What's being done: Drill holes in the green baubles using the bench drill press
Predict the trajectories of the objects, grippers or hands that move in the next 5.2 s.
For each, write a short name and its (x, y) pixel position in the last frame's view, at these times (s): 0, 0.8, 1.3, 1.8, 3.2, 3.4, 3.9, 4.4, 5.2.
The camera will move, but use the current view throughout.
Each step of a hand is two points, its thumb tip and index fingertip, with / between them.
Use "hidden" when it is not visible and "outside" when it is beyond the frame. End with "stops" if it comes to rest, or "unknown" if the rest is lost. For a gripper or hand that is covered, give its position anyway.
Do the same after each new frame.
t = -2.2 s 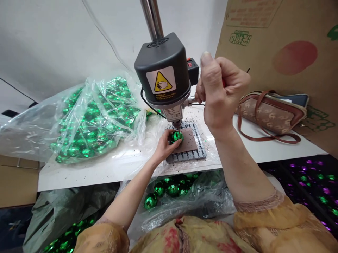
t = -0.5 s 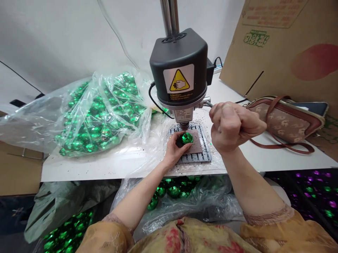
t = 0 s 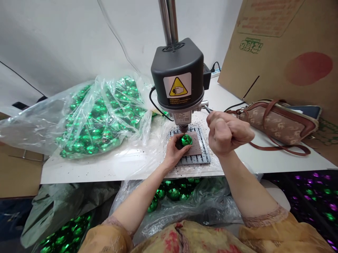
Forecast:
metal drill press feed lever: (208, 110) (205, 107) (205, 105) (203, 98) (206, 104) (207, 104) (207, 104) (206, 107) (207, 109)
green faceted bauble: hidden hidden hidden hidden (179, 138) (183, 140) (186, 141) stops
left hand: (190, 144)/(184, 135) (171, 195)/(174, 186) (166, 207)/(171, 200) (166, 122)/(169, 115) (182, 141)/(179, 131) (186, 144)/(181, 132) (191, 146)/(185, 134) stops
right hand: (214, 124)/(226, 137) (220, 47)/(225, 82) (217, 47)/(220, 84) (217, 51)/(220, 86) (220, 45)/(219, 86) (220, 43)/(219, 86) (220, 48)/(222, 89) (222, 100)/(226, 124) (216, 122)/(227, 136)

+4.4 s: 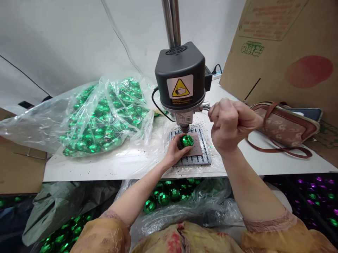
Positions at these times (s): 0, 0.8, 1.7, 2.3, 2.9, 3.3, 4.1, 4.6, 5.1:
green faceted bauble: hidden hidden hidden hidden hidden hidden (175, 137) (182, 139) (187, 141)
left hand: (192, 147)/(186, 134) (192, 147)/(186, 135) (166, 196)/(172, 188) (165, 154)/(170, 154) unknown
right hand: (223, 101)/(226, 125) (216, 122)/(228, 137) (226, 70)/(228, 104) (225, 77)/(223, 108) (224, 78)/(228, 111) (223, 80)/(227, 113) (224, 80)/(223, 111) (225, 81)/(222, 112) (225, 83)/(224, 114)

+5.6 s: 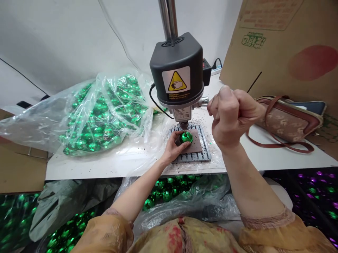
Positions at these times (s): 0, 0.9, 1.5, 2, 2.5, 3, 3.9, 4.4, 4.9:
metal drill press feed lever: (206, 102) (205, 102) (203, 104) (201, 102) (200, 98) (202, 102) stops
green faceted bauble: hidden hidden hidden hidden hidden hidden (167, 130) (180, 135) (186, 137)
left hand: (190, 142)/(185, 133) (190, 141)/(183, 133) (154, 198)/(159, 191) (160, 122)/(164, 119) unknown
right hand: (222, 90)/(227, 117) (220, 81)/(223, 113) (224, 57)/(223, 93) (222, 62)/(222, 96) (221, 65)/(225, 101) (222, 71)/(224, 105) (223, 70)/(222, 104) (222, 68)/(226, 103) (221, 68)/(227, 103)

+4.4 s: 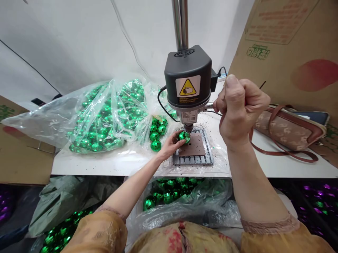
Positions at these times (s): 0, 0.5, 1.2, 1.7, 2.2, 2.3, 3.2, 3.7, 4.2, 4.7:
green faceted bauble: (184, 137) (190, 140) (191, 141) (190, 142) (184, 174) hidden hidden hidden hidden hidden
green faceted bauble: (162, 130) (162, 130) (162, 130) (162, 130) (162, 130) (162, 130) (163, 129) (177, 137) (184, 138) (189, 138)
left hand: (186, 140)/(184, 130) (193, 146)/(189, 133) (194, 146)/(190, 134) (194, 146)/(190, 134) (187, 178)/(185, 166) (174, 198)/(180, 190) (164, 133)/(167, 126) (178, 137)/(175, 129) (186, 139)/(184, 130) (191, 143)/(187, 132)
right hand: (229, 77)/(231, 107) (228, 77)/(232, 108) (224, 107)/(231, 127) (220, 120)/(231, 136) (230, 71)/(233, 101) (231, 75)/(233, 104) (231, 78)/(231, 107) (231, 79)/(229, 110) (229, 82)/(230, 110) (230, 82)/(230, 112)

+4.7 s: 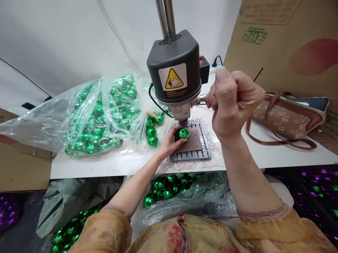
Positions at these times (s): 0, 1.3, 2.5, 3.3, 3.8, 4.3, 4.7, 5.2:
green faceted bauble: (153, 141) (153, 141) (153, 141) (153, 141) (161, 135) (181, 134) (184, 136) (186, 136)
left hand: (187, 139)/(182, 128) (191, 141)/(185, 131) (191, 140)/(185, 131) (160, 164)/(166, 160) (160, 132)/(160, 127) (185, 139)/(181, 128) (188, 141)/(182, 130) (191, 140)/(184, 131)
right hand: (219, 70)/(222, 104) (220, 93)/(225, 118) unknown

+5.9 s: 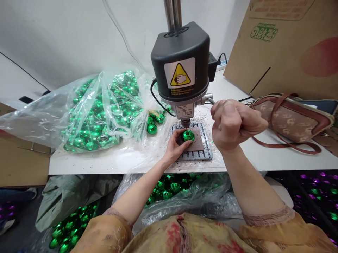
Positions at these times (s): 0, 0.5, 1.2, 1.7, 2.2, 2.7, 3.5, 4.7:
green faceted bauble: (152, 129) (152, 129) (152, 129) (151, 126) (175, 135) (183, 136) (186, 137) (186, 137)
left hand: (192, 140)/(185, 131) (192, 140)/(185, 130) (172, 200)/(173, 195) (158, 129)/(157, 123) (177, 134)/(174, 127) (187, 139)/(182, 127) (191, 142)/(186, 130) (192, 141)/(185, 130)
right hand: (225, 106)/(231, 127) (228, 89)/(228, 119) (236, 45)/(237, 83) (233, 49)/(231, 92) (233, 51)/(229, 96) (231, 55)/(232, 96) (227, 87)/(229, 117) (224, 87)/(230, 116)

